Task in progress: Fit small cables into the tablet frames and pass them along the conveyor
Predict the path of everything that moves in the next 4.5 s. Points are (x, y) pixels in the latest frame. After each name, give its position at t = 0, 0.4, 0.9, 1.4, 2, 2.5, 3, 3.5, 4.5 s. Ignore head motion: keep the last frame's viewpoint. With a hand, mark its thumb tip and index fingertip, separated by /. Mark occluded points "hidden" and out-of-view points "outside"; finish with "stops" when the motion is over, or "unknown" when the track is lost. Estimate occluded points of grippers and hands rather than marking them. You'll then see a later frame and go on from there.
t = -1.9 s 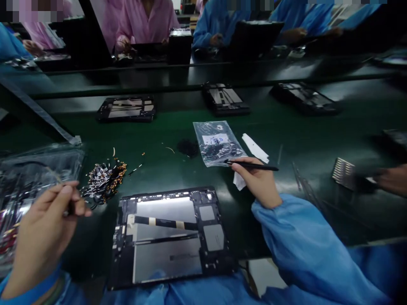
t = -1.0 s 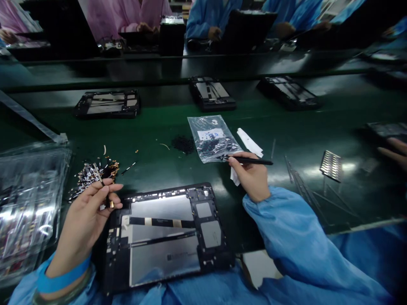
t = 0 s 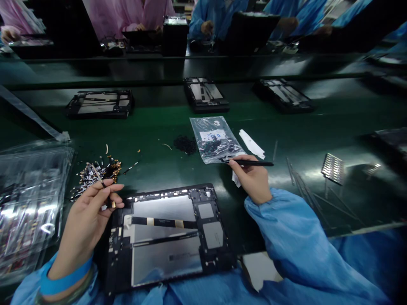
black tweezers: (252, 163) (253, 161) (250, 161) (199, 177) (169, 185) (187, 179) (187, 181) (148, 226) (170, 186)
thin black flex cable: (104, 186) (105, 186) (125, 184) (150, 183) (147, 188) (142, 184) (143, 184) (149, 189) (145, 177)
left hand: (115, 188)/(112, 182) (117, 188)/(114, 182) (135, 192)/(133, 187) (148, 199)/(154, 202) (141, 205)/(149, 207) (138, 195)/(145, 196) (141, 196)/(148, 195) (147, 207)/(159, 206) (136, 202)/(140, 201)
right hand: (230, 161)/(233, 159) (231, 160)/(234, 159) (229, 160)/(233, 158) (181, 186)/(184, 184) (162, 186)/(164, 189) (166, 186)/(176, 186) (169, 186)/(176, 190) (151, 207)/(143, 203) (151, 188)/(151, 191)

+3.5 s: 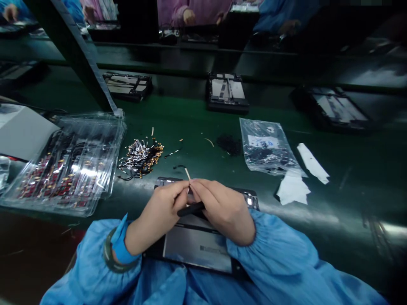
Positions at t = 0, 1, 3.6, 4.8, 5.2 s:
black tweezers: (192, 208) (225, 177) hidden (223, 222) (223, 222)
thin black flex cable: (188, 175) (189, 162) (215, 192) stops
left hand: (192, 191)/(202, 193) (188, 183)/(190, 183) unknown
right hand: (198, 192)/(188, 186) (204, 174)/(201, 177) (220, 203)/(207, 195) (238, 208)/(221, 199) (238, 208)/(221, 199)

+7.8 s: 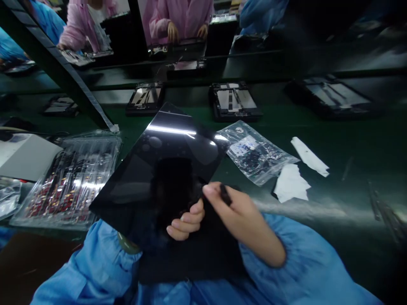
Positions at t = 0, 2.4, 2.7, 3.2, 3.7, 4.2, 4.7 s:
black tweezers: (225, 195) hidden (356, 166) (355, 182) (327, 183) (321, 184) (308, 183)
open black tablet frame: (162, 182) (161, 95) stops
open black tablet frame: (234, 102) hidden (199, 179) (211, 230) stops
left hand: (205, 202)/(194, 212) (167, 156)/(169, 149) (167, 177)/(162, 161) (230, 180)/(224, 164) (277, 174)/(274, 178) (276, 176)/(273, 178) (261, 205)/(255, 191)

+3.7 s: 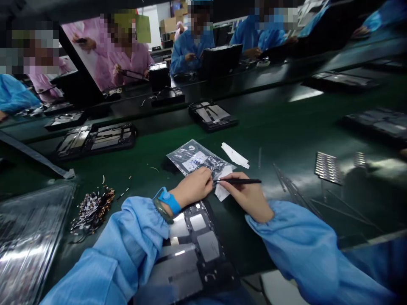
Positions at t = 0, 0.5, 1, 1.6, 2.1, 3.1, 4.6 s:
black tweezers: (239, 180) (236, 182) (204, 191) (167, 204) (165, 204) (165, 205) hidden
left hand: (211, 182)/(211, 185) (212, 183)/(212, 185) (186, 218)/(182, 206) (160, 230)/(158, 226) (152, 224)/(156, 226) (152, 224)/(157, 227) (13, 273)/(4, 275)
right hand: (219, 181)/(223, 178) (220, 182)/(224, 181) (185, 196)/(193, 195) (156, 204)/(164, 208) stops

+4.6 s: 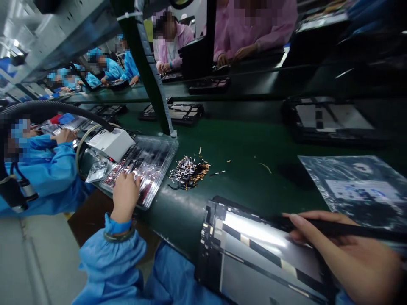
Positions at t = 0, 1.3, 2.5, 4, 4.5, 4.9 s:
black tweezers: hidden (374, 238) (258, 237) (400, 258) hidden hidden
thin black flex cable: hidden (123, 170) (257, 202) hidden hidden hidden
left hand: (139, 177)/(134, 174) (129, 163)/(131, 163) (251, 214)/(258, 219) unknown

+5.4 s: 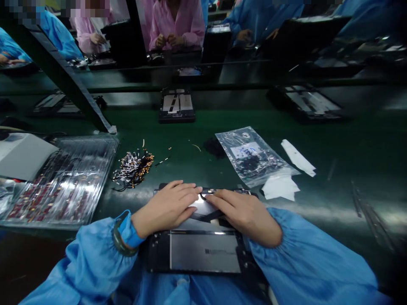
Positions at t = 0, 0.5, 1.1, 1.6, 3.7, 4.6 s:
open black tablet frame: (203, 233) (203, 233) (203, 233) (208, 232) (223, 173) (188, 107)
left hand: (194, 208)/(202, 200) (189, 206)/(203, 199) (187, 205)/(203, 199) (193, 199)/(202, 191) (162, 175)/(155, 151) (126, 100)/(127, 106)
right hand: (219, 203)/(207, 198) (237, 207)/(221, 201) (236, 205)/(221, 201) (256, 214)/(244, 203) unknown

